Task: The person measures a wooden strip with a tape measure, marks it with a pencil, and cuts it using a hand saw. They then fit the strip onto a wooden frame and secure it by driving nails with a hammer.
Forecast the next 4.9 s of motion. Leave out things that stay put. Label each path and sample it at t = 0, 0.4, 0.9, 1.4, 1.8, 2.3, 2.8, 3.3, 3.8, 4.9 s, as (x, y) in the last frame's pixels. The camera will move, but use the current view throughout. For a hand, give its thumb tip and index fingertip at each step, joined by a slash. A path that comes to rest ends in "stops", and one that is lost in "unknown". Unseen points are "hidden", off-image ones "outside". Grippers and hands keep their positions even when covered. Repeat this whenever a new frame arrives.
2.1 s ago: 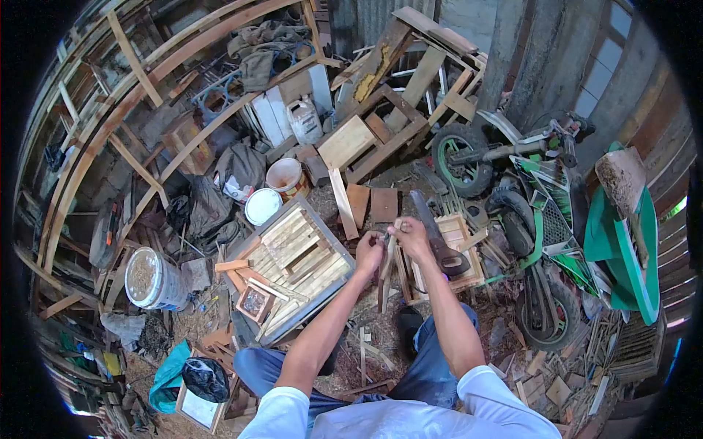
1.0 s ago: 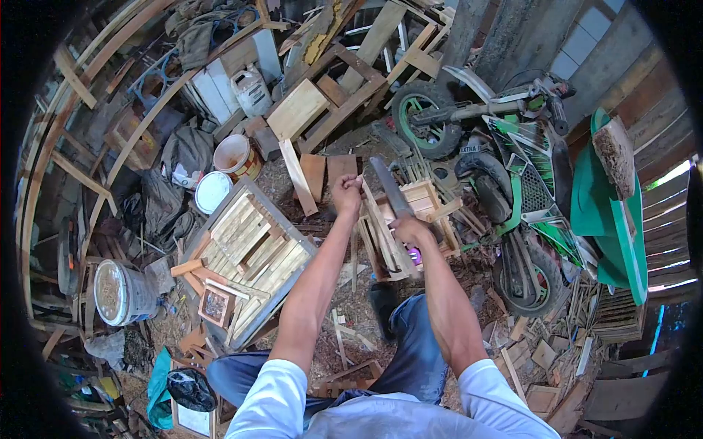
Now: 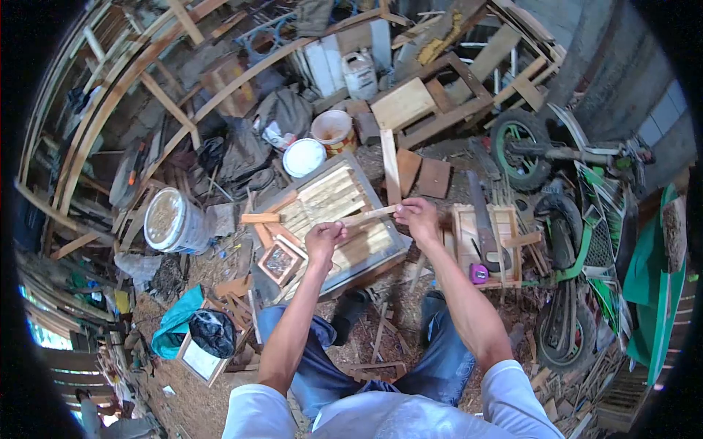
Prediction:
thin wooden strip: (368, 216) (345, 224) (352, 224) (352, 226) (353, 225) (350, 224) (351, 223) (351, 225) stops
left hand: (339, 223)/(336, 224) (314, 236)/(312, 233) (317, 238)/(314, 234) (318, 241)/(318, 236) (319, 243)/(317, 237) (319, 246)/(318, 235) (318, 247)/(317, 233) (314, 246)/(305, 232) (294, 308)/(298, 297) (267, 185)/(270, 183)
right hand: (398, 206)/(402, 203) (370, 210)/(367, 205) (373, 214)/(369, 206) (375, 216)/(370, 208) (376, 216)/(371, 207) (376, 216)/(368, 201) (379, 219)/(369, 204) (382, 217)/(374, 200) (354, 275)/(346, 262) (286, 184)/(285, 185)

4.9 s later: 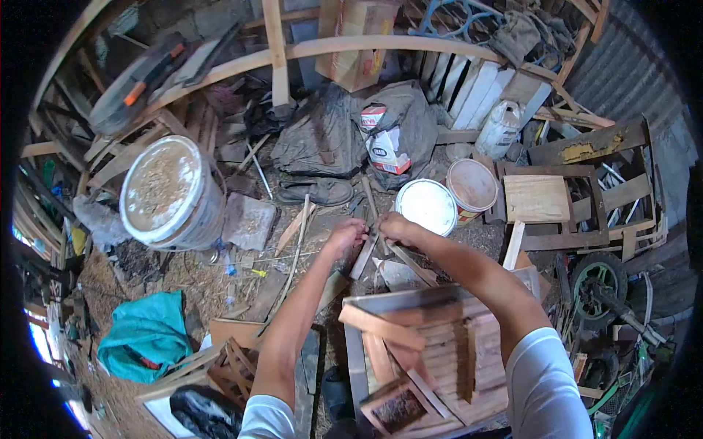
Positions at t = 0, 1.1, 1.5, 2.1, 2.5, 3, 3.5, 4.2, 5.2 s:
wooden-handled hammer: (371, 206) (332, 201) (436, 275) outside outside outside outside outside outside
left hand: (362, 226)/(366, 223) (341, 205)/(345, 207) (275, 251)/(276, 242) outside outside/(469, 431) (386, 415)/(392, 408) (400, 409)/(400, 402) (388, 415)/(392, 406) outside
right hand: (380, 230)/(376, 228) (359, 240)/(358, 232) (542, 292)/(540, 263) (580, 431)/(574, 425) (551, 438)/(549, 430) outside outside outside outside

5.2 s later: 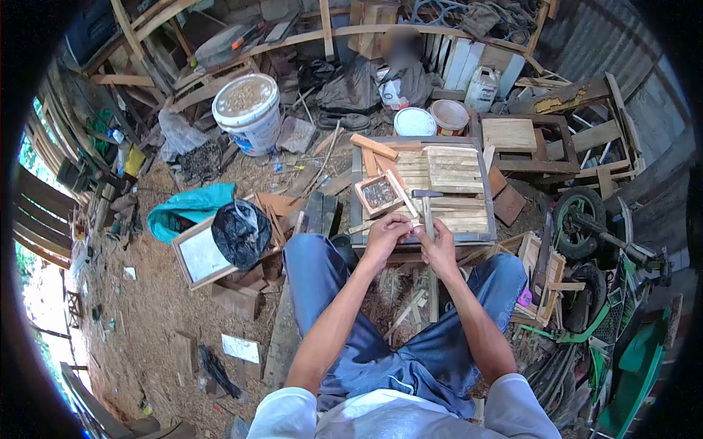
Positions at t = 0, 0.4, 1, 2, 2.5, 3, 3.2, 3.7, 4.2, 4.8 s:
wooden-handled hammer: (431, 248) (439, 254) (431, 258) (418, 263) (417, 264) (416, 262) (419, 259) (419, 260) (439, 252) (457, 260)
small metal nail: (411, 224) (422, 236) (397, 235) (390, 239) (390, 239) (391, 238) (392, 238) (394, 238) (403, 236) (439, 236)
left hand: (411, 224)/(410, 223) (421, 239)/(417, 239) (398, 232)/(400, 228) (390, 239)/(390, 236) (391, 238)/(391, 235) (390, 239)/(389, 236) (390, 239)/(389, 235) (390, 239)/(390, 236) (401, 238)/(401, 232) (437, 236)/(435, 229)
right hand: (416, 230)/(419, 224) (426, 239)/(431, 228) (423, 249)/(430, 235) (414, 261)/(418, 253) (415, 263)/(418, 255) (413, 263)/(416, 254) (414, 259)/(417, 249) (413, 261)/(416, 250) (430, 247)/(431, 243) (447, 240)/(447, 237)

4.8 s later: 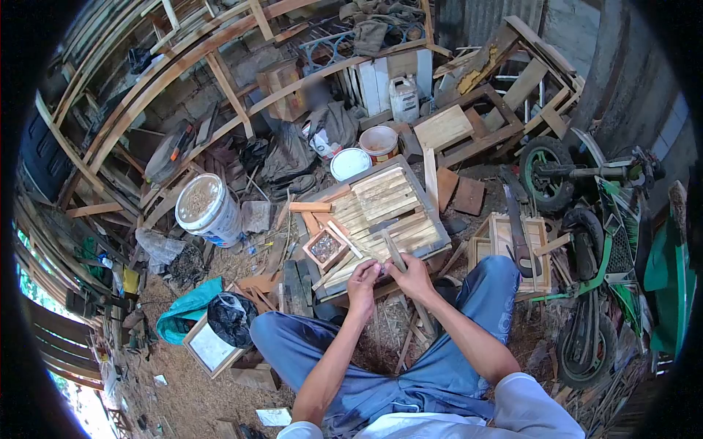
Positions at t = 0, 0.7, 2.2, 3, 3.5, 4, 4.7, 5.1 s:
thin wooden strip: (395, 217) (395, 217) (395, 217) (395, 217) (395, 217) (395, 217) (395, 217) (414, 257)
wooden-handled hammer: (406, 280) (427, 257) (466, 271) (464, 269) (463, 272) (472, 264) (464, 251) (457, 255)
small slatted wooden frame: (384, 195) (384, 195) (384, 195) (384, 195) (384, 195) (384, 195) (387, 196) (398, 229)
small metal nail: (381, 266) (408, 252) (445, 237) (444, 236) (444, 238) (442, 235) hidden hidden
left hand: (377, 266)/(375, 260) (406, 250)/(404, 243) (445, 237)/(444, 234) (444, 237)/(442, 233) (444, 237)/(442, 235) (442, 235)/(441, 233) (402, 230)/(408, 222) (408, 266)/(414, 258)
right hand: (387, 267)/(390, 263) (415, 251)/(413, 251) (458, 263)/(464, 261) (457, 261)/(463, 258) (456, 263)/(462, 261) (466, 250)/(470, 247) (457, 238)/(460, 236) (444, 244)/(454, 242)

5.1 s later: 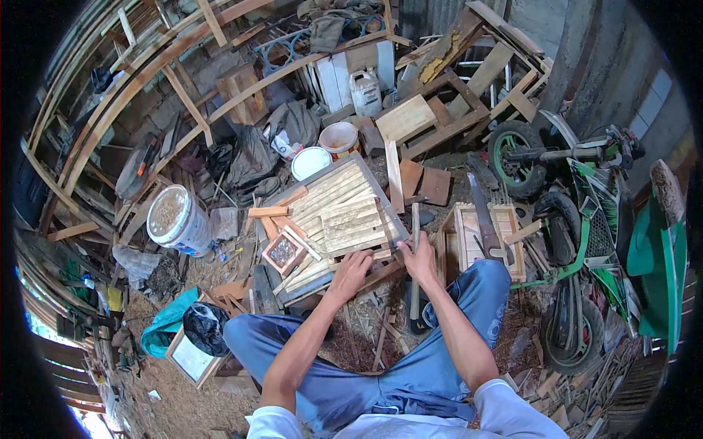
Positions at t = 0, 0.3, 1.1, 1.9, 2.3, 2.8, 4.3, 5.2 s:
thin wooden strip: (373, 256) (378, 261) (369, 273) (372, 276) (372, 276) (371, 276) (368, 270) (360, 264)
wooden-handled hammer: (415, 252) (403, 254) (400, 256) (403, 257) (402, 258) (403, 258) (393, 250) (391, 264)
left hand: (365, 267)/(370, 258) (362, 261)/(360, 256) (330, 266)/(329, 267) (334, 276)/(333, 275) (334, 275)/(334, 275) (334, 276)/(333, 275) (330, 260)/(331, 259) (324, 262)/(325, 265)
right hand: (401, 242)/(412, 239) (387, 247)/(398, 240) (385, 252)/(395, 247) (389, 252)/(399, 247) (387, 251)/(397, 246) (389, 251)/(399, 247) (373, 243)/(387, 235) (373, 255)/(384, 249)

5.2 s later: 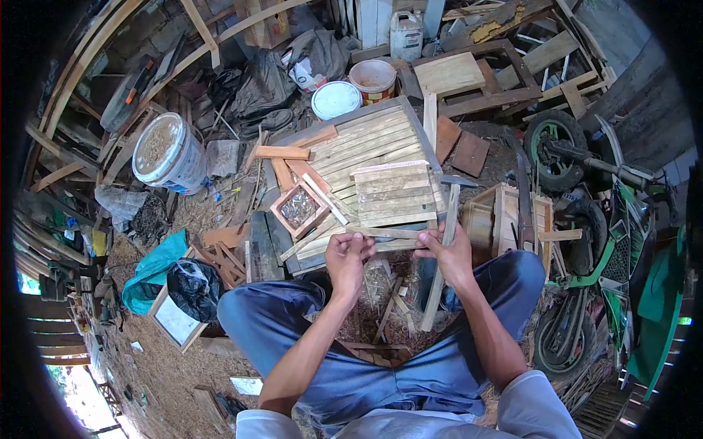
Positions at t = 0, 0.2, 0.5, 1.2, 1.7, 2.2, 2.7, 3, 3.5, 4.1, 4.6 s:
thin wooden strip: (389, 233) (396, 244) (399, 244) (403, 241) (403, 242) (403, 242) (402, 243) (402, 242) (406, 238) (425, 238) (428, 234)
wooden-handled hammer: (444, 250) (455, 243) (453, 235) (456, 241) (456, 242) (454, 242) (452, 242) (453, 242) (455, 238) (460, 237) (460, 233)
left hand: (358, 234)/(357, 236) (349, 236)/(347, 240) (357, 238)/(355, 240) (362, 245)/(360, 245) (363, 245)/(360, 246) (364, 247)/(361, 247) (363, 248)/(360, 246) (363, 246)/(361, 245) (367, 247)/(364, 245) (432, 209)/(432, 206) (430, 212)/(430, 207)
right hand: (423, 235)/(437, 229) (437, 229)/(450, 225) (433, 225)/(445, 223) (440, 233)/(449, 225) (438, 233)/(447, 225) (439, 234)/(448, 227) (439, 235)/(447, 227) (440, 234)/(447, 225) (444, 231)/(451, 224) (451, 227)/(458, 218) (447, 223)/(457, 217)

